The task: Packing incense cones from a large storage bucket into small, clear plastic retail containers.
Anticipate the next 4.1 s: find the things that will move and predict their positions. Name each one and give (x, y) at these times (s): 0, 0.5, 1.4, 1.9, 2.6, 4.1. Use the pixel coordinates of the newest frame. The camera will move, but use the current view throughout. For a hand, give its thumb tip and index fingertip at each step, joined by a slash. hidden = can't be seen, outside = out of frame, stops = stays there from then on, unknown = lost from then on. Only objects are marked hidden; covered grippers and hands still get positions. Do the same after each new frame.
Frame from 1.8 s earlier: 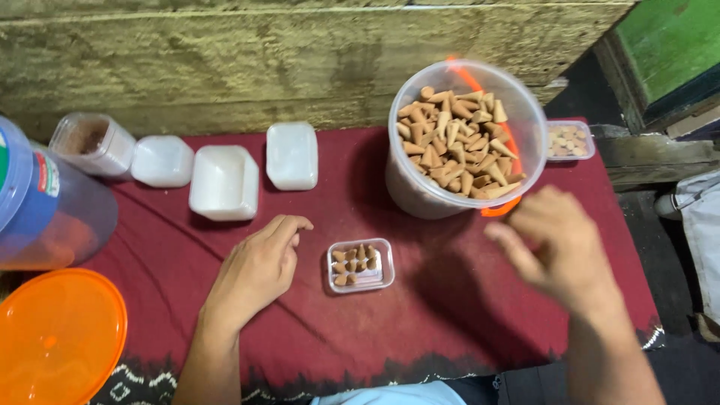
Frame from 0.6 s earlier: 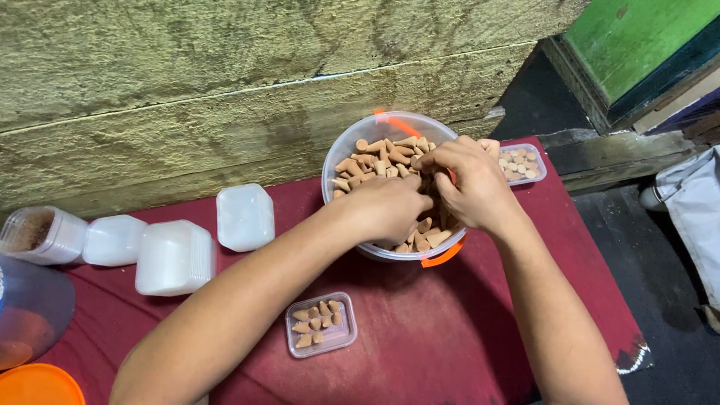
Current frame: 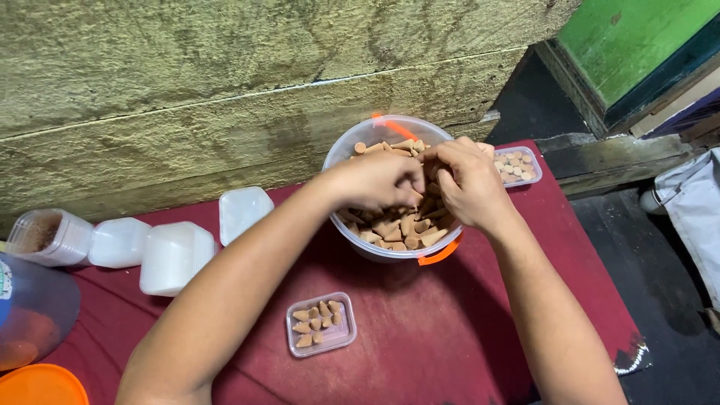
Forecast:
left hand: (407, 205)/(411, 194) (379, 171)/(382, 161) (375, 174)/(375, 162) (377, 178)/(378, 171) (417, 178)/(416, 174) (348, 199)/(352, 193)
right hand: (446, 170)/(424, 165) (431, 209)/(433, 205) (401, 193)/(404, 175) (426, 154)/(428, 143) (436, 146)/(438, 137) (432, 152)/(430, 140)

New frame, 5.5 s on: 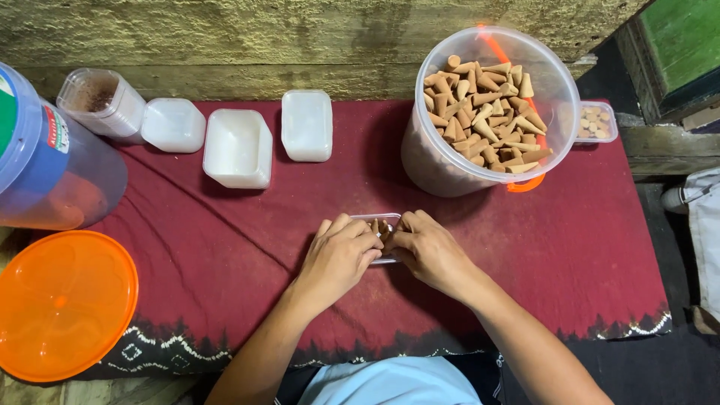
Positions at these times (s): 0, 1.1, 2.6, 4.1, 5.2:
left hand: (374, 254)/(373, 250) (378, 255)/(374, 251) (378, 256)/(376, 253) (359, 154)/(362, 153) (486, 69)/(491, 66)
right hand: (404, 252)/(399, 247) (399, 256)/(399, 251) (399, 254)/(402, 248) (578, 127)/(577, 127) (558, 101)/(550, 74)

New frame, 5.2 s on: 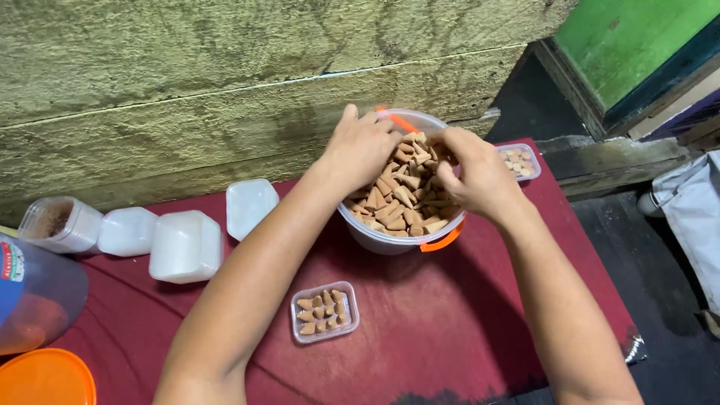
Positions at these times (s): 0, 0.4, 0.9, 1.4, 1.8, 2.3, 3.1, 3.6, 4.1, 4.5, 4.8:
brown incense cone: hidden hidden (462, 150) (359, 306) (344, 302) hidden hidden hidden hidden hidden hidden
left hand: (389, 144)/(394, 140) (410, 165)/(411, 148) (388, 159)/(391, 151) (319, 293)/(318, 281) (329, 301)/(331, 290) stops
right hand: (444, 165)/(431, 145) (447, 163)/(436, 141) (468, 156)/(465, 131) (357, 314)/(355, 302) (343, 308)/(342, 298) (343, 309)/(340, 303) (340, 314)/(340, 310) stops

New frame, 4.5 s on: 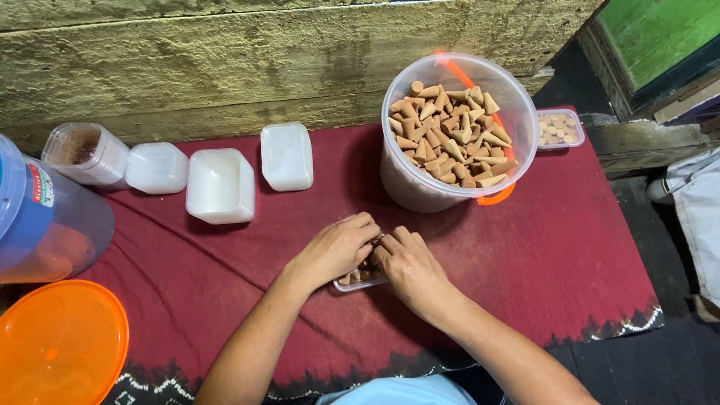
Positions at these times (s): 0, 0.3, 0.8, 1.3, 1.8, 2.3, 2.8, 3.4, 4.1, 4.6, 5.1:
left hand: (367, 248)/(368, 243) (368, 248)/(369, 242) (368, 248)/(368, 242) (367, 247)/(368, 241) (363, 244)/(363, 236) (382, 255)/(377, 246) (379, 248)/(380, 242) stops
right hand: (379, 256)/(384, 261) (379, 258)/(385, 261) (380, 259)/(382, 259) (385, 256)/(388, 258) (393, 250)/(398, 255) (407, 256)/(408, 258) (414, 284)/(410, 278) (400, 274)/(394, 260) (393, 257)/(393, 268) (397, 254)/(396, 265) (397, 252)/(396, 263)

